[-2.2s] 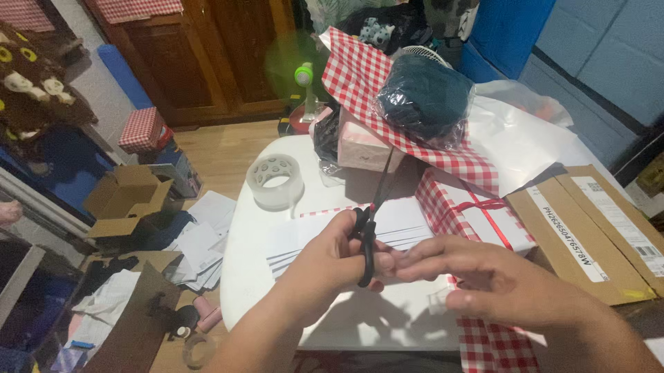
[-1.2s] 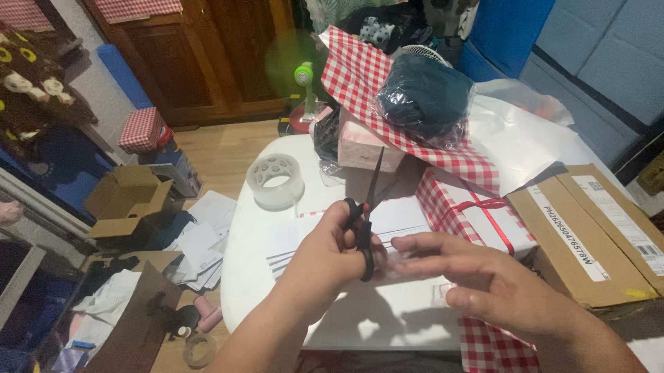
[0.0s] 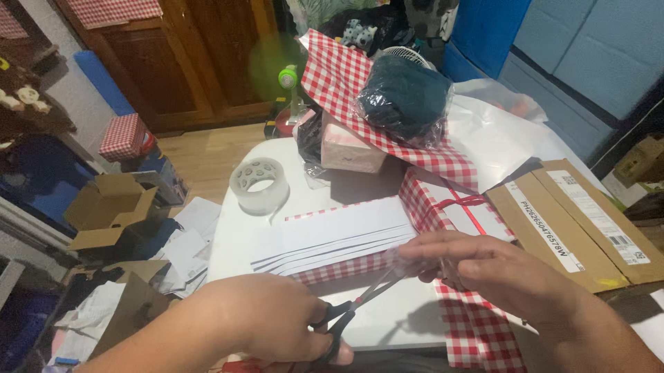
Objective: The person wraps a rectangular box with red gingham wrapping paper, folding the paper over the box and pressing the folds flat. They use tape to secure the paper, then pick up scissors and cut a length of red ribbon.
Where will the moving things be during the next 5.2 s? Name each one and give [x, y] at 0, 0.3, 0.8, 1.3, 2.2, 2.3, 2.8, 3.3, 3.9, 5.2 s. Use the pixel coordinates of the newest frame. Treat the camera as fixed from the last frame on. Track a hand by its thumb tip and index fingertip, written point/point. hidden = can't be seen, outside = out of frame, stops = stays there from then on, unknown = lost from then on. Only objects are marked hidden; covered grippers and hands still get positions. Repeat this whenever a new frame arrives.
black-handled scissors: [351, 308] [356, 299] [356, 300] [354, 302] [233, 250] [237, 252] [230, 269] stops
piece of clear tape: [399, 261] [400, 262] [401, 261] [398, 261] [362, 265] [358, 265] [338, 267] [335, 272] [332, 265] hidden
piece of clear tape: [450, 271] [448, 274] [452, 273] [448, 273] [413, 239] [403, 240] [379, 265] [381, 265] [384, 282] [403, 260]
left hand: [338, 353]/[300, 350] [345, 342]/[304, 340] [352, 341]/[312, 340] [354, 351]/[307, 344] [239, 267]/[219, 268] [241, 275]/[223, 274] [253, 242]/[254, 239] [328, 270]/[324, 269] [324, 261]/[319, 260] [327, 278]/[322, 248]
right hand: [463, 260]/[410, 256] [463, 264]/[408, 260] [465, 262]/[412, 258] [462, 266]/[413, 260] [430, 239]/[382, 227] [421, 239]/[373, 227] [394, 264]/[348, 254] [399, 267]/[367, 270] [401, 279]/[351, 278] [418, 267]/[370, 231]

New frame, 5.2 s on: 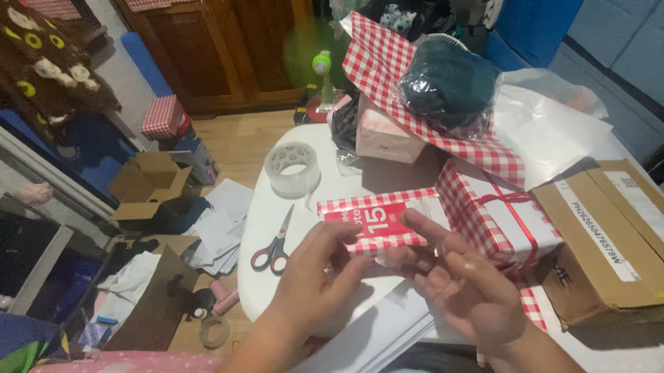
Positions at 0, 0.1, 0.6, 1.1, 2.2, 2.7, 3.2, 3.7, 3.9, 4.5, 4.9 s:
pleated white paper: [379, 334] [379, 334] [379, 334] [379, 334] [384, 221] [357, 227] [357, 220] [346, 227] [345, 231] [340, 226] [336, 229]
gingham-wrapped phone box: [379, 222] [379, 222] [379, 222] [396, 228] [355, 268] stops
piece of clear tape: hidden hidden [366, 269] [388, 179] [341, 137] [352, 156] [325, 176] [299, 195] [295, 198] [288, 195] hidden
piece of clear tape: [440, 253] [436, 253] [427, 274] [429, 285] [480, 284] [415, 232] [396, 239] hidden hidden hidden hidden
left hand: [361, 265]/[356, 235] [355, 256]/[351, 236] [367, 282]/[361, 278] [359, 268]/[376, 181] [305, 236]/[335, 142] [319, 219]/[349, 153] [313, 279]/[335, 218] [311, 249]/[296, 200] [312, 254]/[292, 206] [304, 246]/[286, 199] [307, 247]/[285, 205]
right hand: [457, 260]/[406, 221] [455, 260]/[407, 223] [446, 281]/[401, 237] [441, 291]/[417, 245] [495, 297]/[496, 226] [422, 243]/[417, 193] [402, 249]/[392, 206] [393, 268]/[386, 223] [396, 271]/[388, 227] [390, 269]/[380, 231] [387, 270]/[379, 225]

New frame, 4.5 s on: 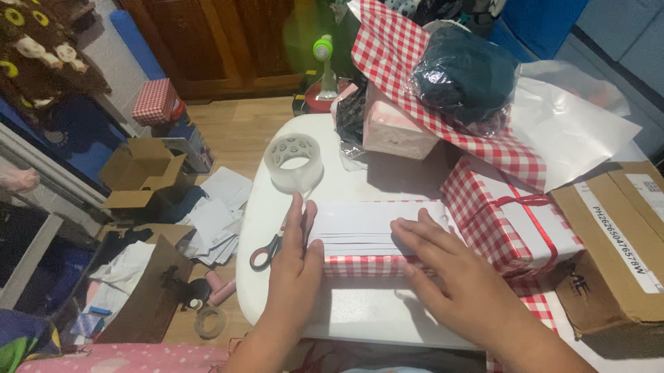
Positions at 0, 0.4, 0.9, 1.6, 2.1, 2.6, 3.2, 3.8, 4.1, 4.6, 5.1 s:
pleated white paper: [360, 229] [358, 232] [358, 234] [340, 239] [380, 239] [374, 237] [389, 235] [358, 235] [365, 235] [390, 223] [406, 222]
piece of clear tape: [298, 192] hidden hidden hidden hidden hidden hidden hidden [314, 175] [364, 193] [372, 208]
piece of clear tape: hidden hidden [393, 253] hidden hidden hidden hidden hidden hidden hidden [363, 290]
left hand: [314, 246]/[296, 195] [318, 247]/[294, 202] [320, 248]/[295, 203] [319, 248]/[284, 204] [303, 247]/[264, 206] [317, 269]/[275, 224] [312, 259]/[268, 209] [317, 261]/[287, 201] [320, 247]/[307, 172] [353, 200]/[359, 189] [372, 197]/[372, 205]
right hand: [407, 272]/[397, 231] [405, 273]/[396, 225] [400, 256]/[405, 207] [362, 225]/[348, 190] [314, 223]/[297, 195] [327, 214]/[304, 197] [329, 213]/[305, 191] [379, 264]/[374, 218] [384, 281]/[378, 227] [376, 294]/[368, 237] [378, 298]/[370, 241]

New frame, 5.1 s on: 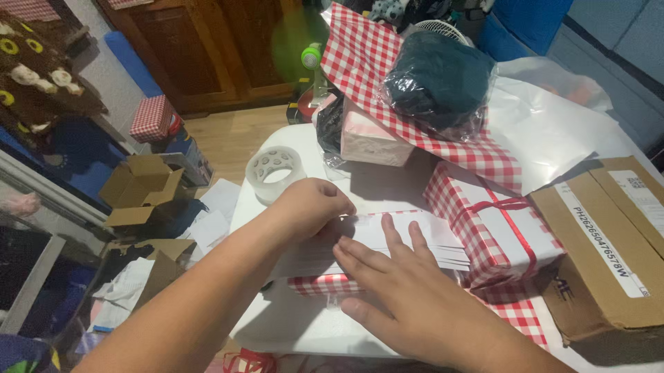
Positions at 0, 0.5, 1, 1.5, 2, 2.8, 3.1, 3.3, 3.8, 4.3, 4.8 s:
pleated white paper: [368, 234] [375, 238] [379, 238] [376, 237] [365, 237] [347, 250] [347, 246] [350, 244] [355, 242] stops
piece of clear tape: [351, 217] [356, 216] [362, 222] [367, 221] hidden hidden hidden hidden hidden hidden hidden
piece of clear tape: [336, 301] [337, 305] [337, 307] [334, 306] [337, 303] [370, 270] [382, 258] stops
left hand: [349, 206]/[351, 213] [354, 210]/[347, 216] [358, 219]/[344, 222] [362, 225]/[364, 218] [332, 195]/[347, 184] [317, 230]/[315, 223] [344, 285]/[338, 271] [349, 284]/[343, 269] [349, 291]/[352, 269] [354, 292]/[351, 283] [359, 285]/[346, 281]
right hand: [350, 310]/[344, 252] [352, 312]/[350, 257] [353, 312]/[354, 264] [350, 314]/[352, 263] [351, 311]/[343, 250] [375, 265]/[361, 228] [397, 268]/[374, 230] stops

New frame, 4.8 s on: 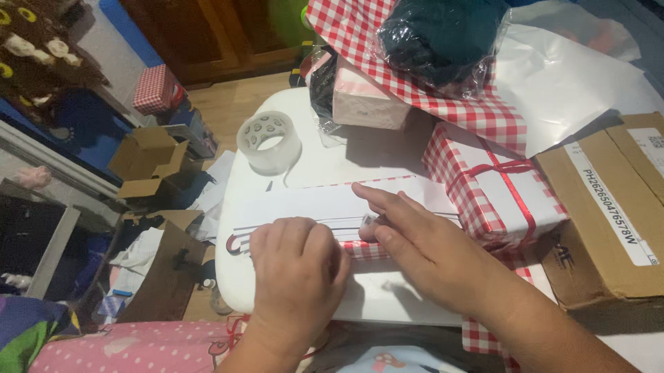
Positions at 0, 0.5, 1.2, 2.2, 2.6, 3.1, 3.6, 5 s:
pleated white paper: [340, 207] [345, 208] [343, 207] [338, 212] [335, 212] [335, 212] [314, 216] [280, 148]
gingham-wrapped phone box: [363, 249] [363, 249] [363, 249] [363, 249] [363, 249] [363, 249] [334, 247] [325, 215]
piece of clear tape: [369, 222] [372, 223] [371, 220] [365, 226] [367, 249] [354, 268] [256, 254] [203, 109]
left hand: [342, 250]/[327, 245] [354, 247]/[342, 250] [370, 269]/[343, 244] [336, 279]/[331, 254] [337, 227]/[354, 268] [342, 279]/[349, 283] [254, 271]/[251, 252] [282, 234]/[194, 115]
right hand: [381, 233]/[357, 190] [384, 232]/[361, 190] [383, 230]/[361, 188] [372, 232]/[363, 185] [365, 248]/[365, 183] [355, 269]/[354, 185] [347, 259]/[329, 185] [370, 237]/[350, 228]

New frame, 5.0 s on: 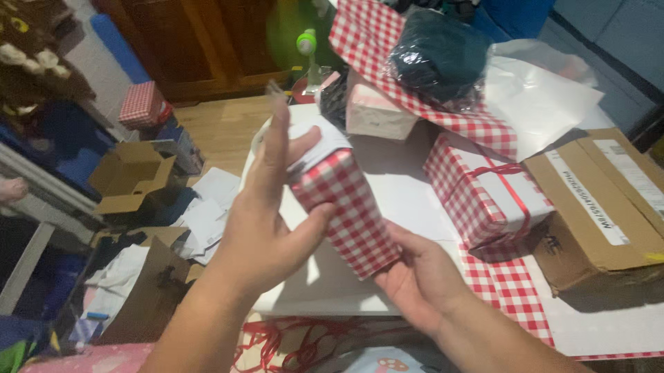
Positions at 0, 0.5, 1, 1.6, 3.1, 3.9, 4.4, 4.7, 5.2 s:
pleated white paper: [316, 140] [321, 144] [339, 153] [331, 152] [307, 165] [340, 162] [326, 162] [321, 157] [316, 160]
piece of clear tape: [276, 93] [260, 97] [294, 143] [287, 151] [244, 86] [241, 102] [245, 102] [253, 100] [232, 107]
left hand: [328, 211]/[273, 96] [336, 211]/[263, 112] [344, 220]/[295, 131] [344, 222]/[279, 133] [326, 193]/[243, 91] [319, 197]/[251, 103] [319, 198]/[255, 108] [307, 198]/[265, 111] [249, 167]/[237, 121]
right hand: [388, 226]/[367, 220] [381, 245]/[358, 237] [385, 253]/[383, 222] [350, 130]/[328, 104] [347, 197]/[307, 159] [343, 212]/[349, 85] [352, 214]/[317, 160] [355, 216]/[316, 164] [351, 214]/[318, 169]

